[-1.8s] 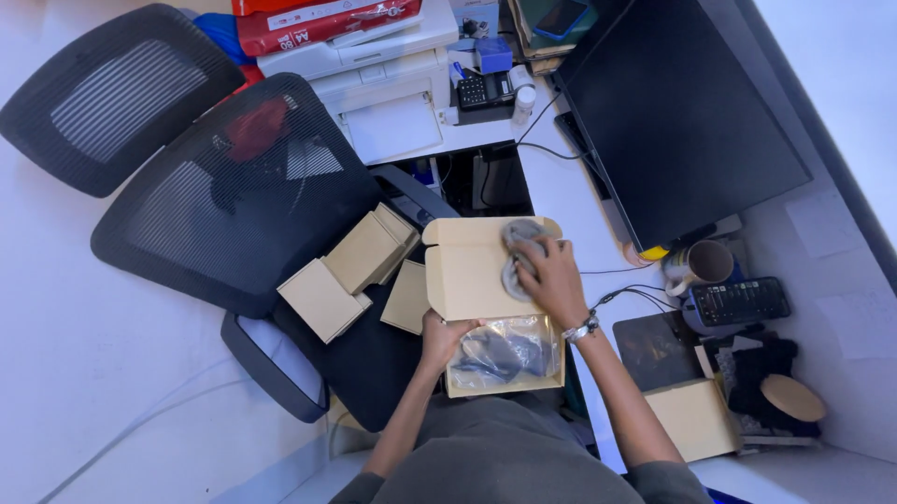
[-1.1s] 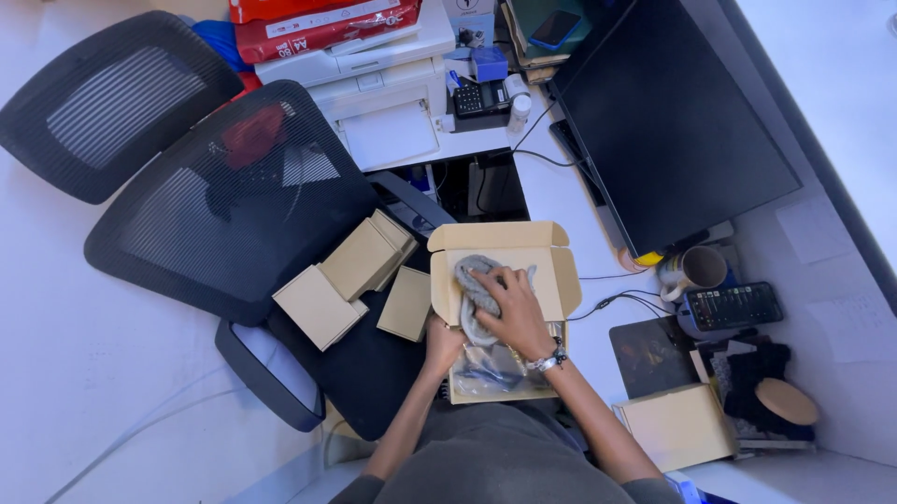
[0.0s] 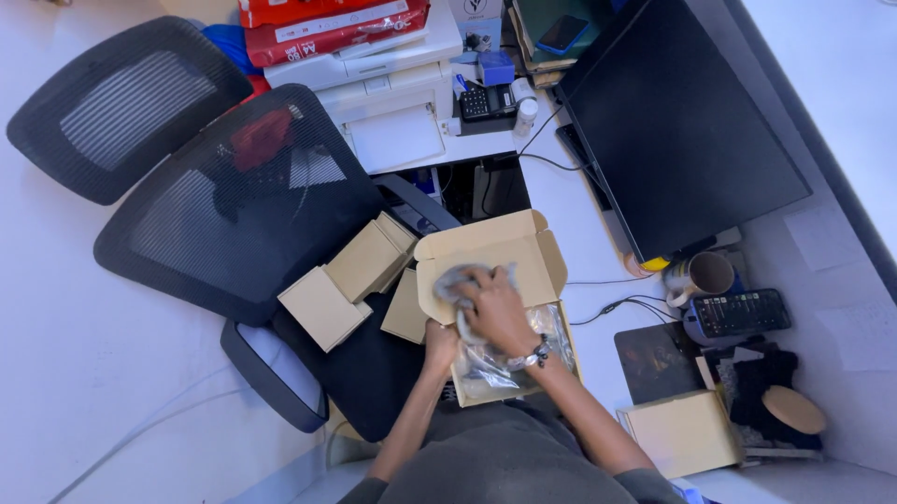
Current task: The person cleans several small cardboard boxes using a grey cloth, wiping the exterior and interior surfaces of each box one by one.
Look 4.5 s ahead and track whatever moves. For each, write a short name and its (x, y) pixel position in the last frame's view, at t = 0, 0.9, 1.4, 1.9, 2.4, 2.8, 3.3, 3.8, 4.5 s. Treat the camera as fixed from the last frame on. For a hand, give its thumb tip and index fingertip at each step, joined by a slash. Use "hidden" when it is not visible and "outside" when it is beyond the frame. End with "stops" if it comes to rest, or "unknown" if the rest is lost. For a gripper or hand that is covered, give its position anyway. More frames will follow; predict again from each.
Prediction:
open cardboard box with hinged lid: (499, 308) (443, 290) (439, 291) (437, 295) (433, 291) (428, 295) stops
grey cloth: (467, 294) (605, 282) (600, 282) (594, 284) (545, 298) (521, 301) stops
power adapter in clear plastic bag: (507, 357) (459, 343) (458, 342) (456, 346) (453, 343) (446, 345) stops
left hand: (478, 318)/(464, 299) (432, 298)/(417, 274) (426, 299)/(406, 275) (425, 304)/(404, 281) (420, 300)/(406, 280) (416, 303)/(405, 283) stops
right hand: (469, 307)/(455, 289) (638, 283)/(629, 271) (640, 301)/(633, 291) (609, 273)/(604, 260) (549, 306)/(550, 281) (512, 307)/(526, 286) (517, 303)/(533, 267) stops

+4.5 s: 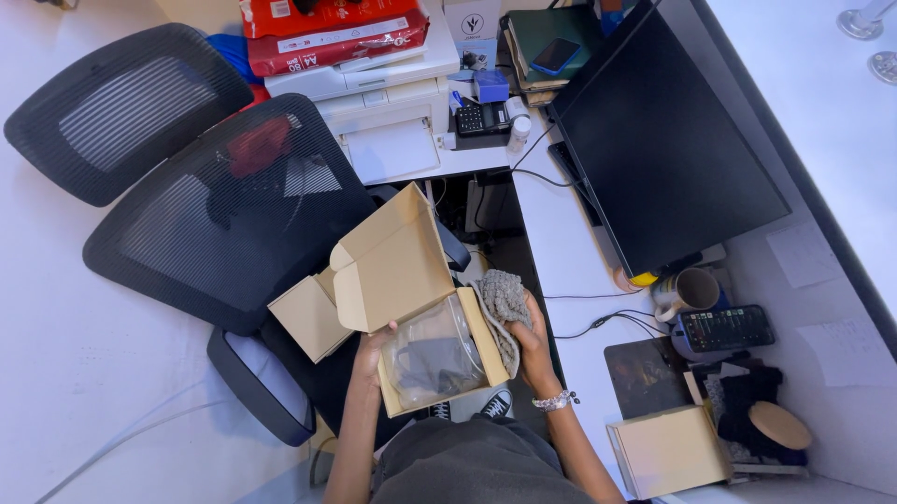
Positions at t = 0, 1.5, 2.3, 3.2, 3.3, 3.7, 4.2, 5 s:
open cardboard box with hinged lid: (416, 307) (396, 292) (428, 309) (427, 303) (433, 302) (427, 298) (408, 290) (395, 277)
grey cloth: (503, 308) (493, 333) (495, 293) (504, 306) (502, 285) (501, 288) (493, 324) (503, 316)
power adapter in clear plastic bag: (433, 354) (420, 336) (432, 352) (429, 353) (438, 347) (432, 345) (414, 332) (422, 305)
left hand: (400, 313)/(391, 295) (383, 306)/(370, 293) (410, 305)/(403, 297) (407, 308)/(400, 296) (414, 308)/(405, 295) (411, 302)/(403, 291) (400, 292)/(389, 284) (384, 291)/(380, 296)
right hand: (505, 316)/(513, 279) (481, 319)/(490, 325) (483, 293)/(494, 296) (490, 316)/(501, 313) (490, 294)/(501, 297) (487, 301)/(498, 300) (477, 329)/(490, 326) (489, 304)/(500, 288)

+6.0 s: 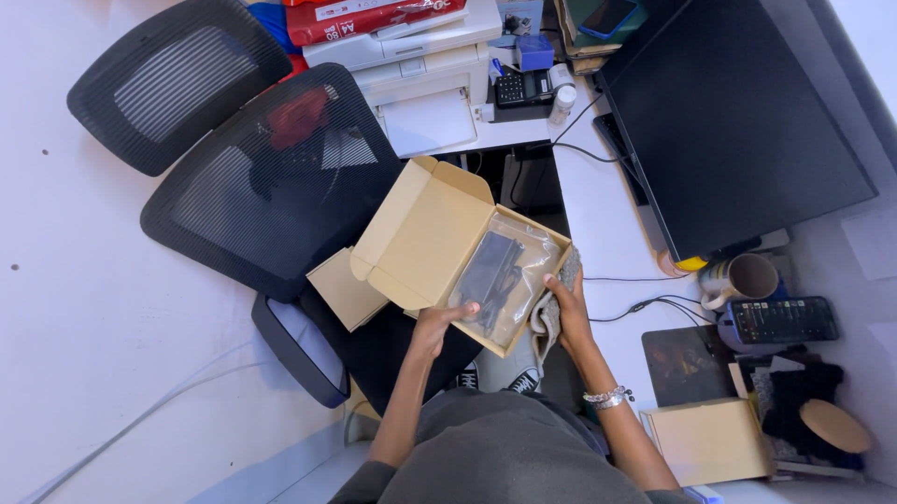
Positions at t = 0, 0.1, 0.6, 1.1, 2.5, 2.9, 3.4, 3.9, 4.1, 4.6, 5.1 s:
open cardboard box with hinged lid: (462, 258) (461, 257) (466, 254) (462, 253) (459, 257) (470, 265) (477, 262) stops
grey cloth: (556, 294) (555, 294) (558, 306) (556, 306) (483, 326) (495, 322) (580, 251) (521, 301) (542, 279) (557, 262) (499, 337)
power adapter in clear plastic bag: (502, 277) (500, 276) (506, 279) (507, 278) (479, 267) (490, 275) (498, 275) stops
left hand: (475, 318)/(454, 295) (476, 324)/(452, 300) (483, 322)/(445, 293) (467, 291)/(435, 277) (444, 271)/(451, 284) (457, 277)/(464, 289) (464, 277)/(471, 294) (462, 283)/(470, 296) stops
right hand: (540, 265)/(575, 247) (541, 264)/(574, 244) (547, 275)/(572, 248) (546, 272)/(573, 248) (488, 334)/(489, 329) (506, 332)/(510, 328) (560, 284)/(562, 274) (518, 324)/(514, 310) (536, 305)/(537, 290) (544, 292)/(543, 279) (508, 341)/(506, 333)

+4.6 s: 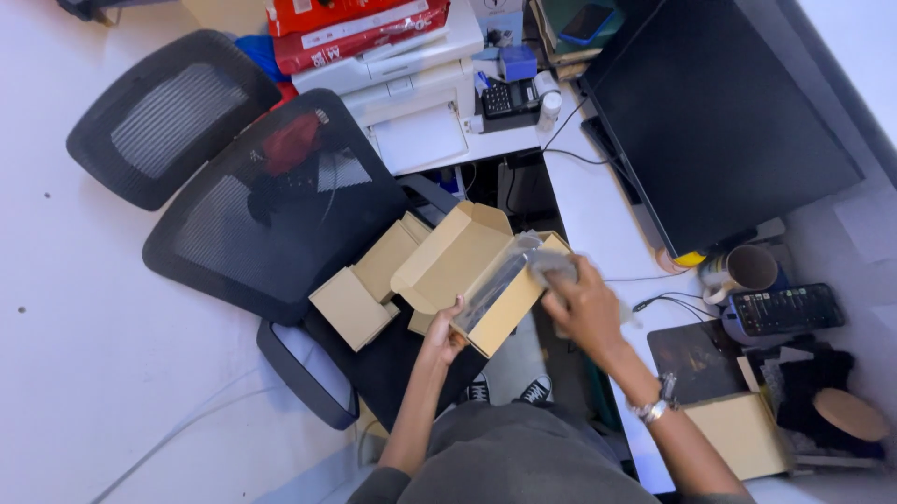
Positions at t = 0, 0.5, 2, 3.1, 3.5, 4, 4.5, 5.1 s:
grey cloth: (552, 269) (501, 347) (577, 255) (477, 333) (560, 260) (556, 285) (480, 359) (617, 251)
power adapter in clear plastic bag: (498, 283) (499, 284) (511, 280) (520, 280) (507, 298) (506, 296) (498, 289) (498, 302)
left hand: (462, 295)/(470, 307) (462, 299)/(471, 304) (472, 296)/(484, 305) (478, 305)/(492, 313) (472, 303)/(485, 311) (466, 306)/(477, 318) (456, 304)/(464, 316) (451, 301)/(452, 310)
right hand: (541, 300)/(540, 287) (510, 351)/(507, 343) (581, 244)/(600, 232) (471, 348)/(488, 347) (550, 276)/(569, 279) (545, 300)/(567, 307) (478, 378)/(502, 376) (625, 250)/(626, 233)

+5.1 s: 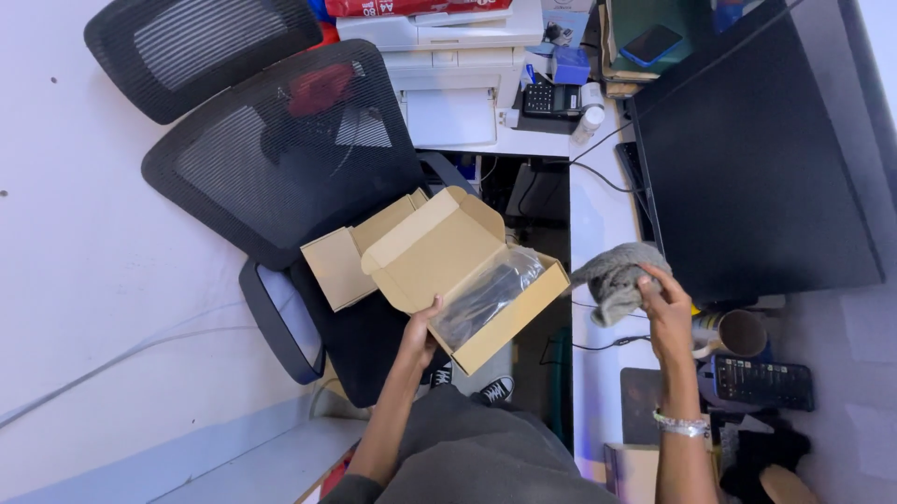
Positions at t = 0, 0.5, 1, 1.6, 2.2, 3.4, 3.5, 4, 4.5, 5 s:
open cardboard box with hinged lid: (465, 277) (475, 267) (492, 237) (486, 215) (456, 255) (462, 291) (462, 293) (489, 298) (568, 314) (600, 370)
grey cloth: (621, 279) (600, 323) (588, 271) (558, 289) (549, 292) (553, 301) (556, 303) (567, 320) (664, 346) (685, 437)
power adapter in clear plastic bag: (489, 297) (512, 304) (523, 270) (527, 240) (507, 258) (506, 291) (504, 291) (506, 236) (461, 224) (581, 220)
left hand: (443, 284)/(441, 293) (459, 289)/(436, 281) (480, 268)/(452, 253) (490, 267)/(474, 252) (524, 261)/(516, 220) (503, 282)/(498, 262) (504, 274)/(499, 261) (500, 245)/(507, 248) (457, 219)/(470, 217) (588, 220)/(602, 224)
right hand: (630, 280)/(635, 263) (640, 290)/(631, 261) (584, 264)/(599, 267) (544, 281)/(577, 271) (538, 298)/(561, 268) (539, 306)/(559, 281) (540, 307)/(563, 282) (551, 314)/(578, 300) (638, 345)/(664, 323) (666, 424)/(699, 417)

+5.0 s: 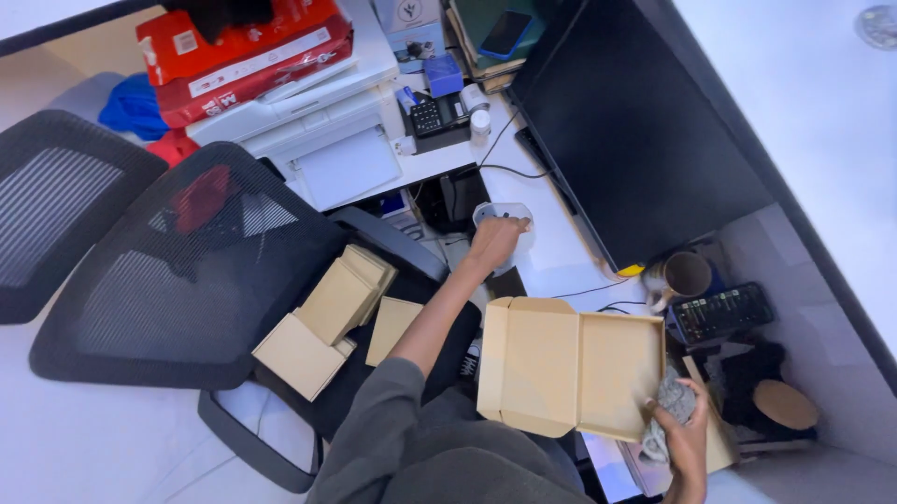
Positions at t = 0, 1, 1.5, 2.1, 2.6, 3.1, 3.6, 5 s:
open cardboard box with hinged lid: (573, 371) (480, 294) (429, 345) (427, 293) (462, 269) (458, 263) (480, 259) (475, 284)
grey cloth: (671, 409) (570, 323) (517, 299) (478, 333) (497, 304) (505, 331) (524, 338) (547, 309)
power adapter in clear plastic bag: (503, 231) (555, 246) (555, 246) (555, 246) (555, 246) (555, 246) (555, 246) hidden
left hand: (509, 228)/(524, 227) (540, 371)/(533, 339) (506, 346)/(494, 329) (395, 267)/(411, 286) (476, 301)/(471, 292) (431, 276)/(463, 273) (445, 266)/(453, 256) (405, 260)/(431, 262)
right hand: (650, 403)/(677, 383) (557, 309)/(579, 297) (507, 278)/(529, 264) (477, 356)/(457, 330) (475, 333)/(501, 292) (503, 347)/(487, 332) (511, 363)/(505, 336) (553, 312)/(557, 291)

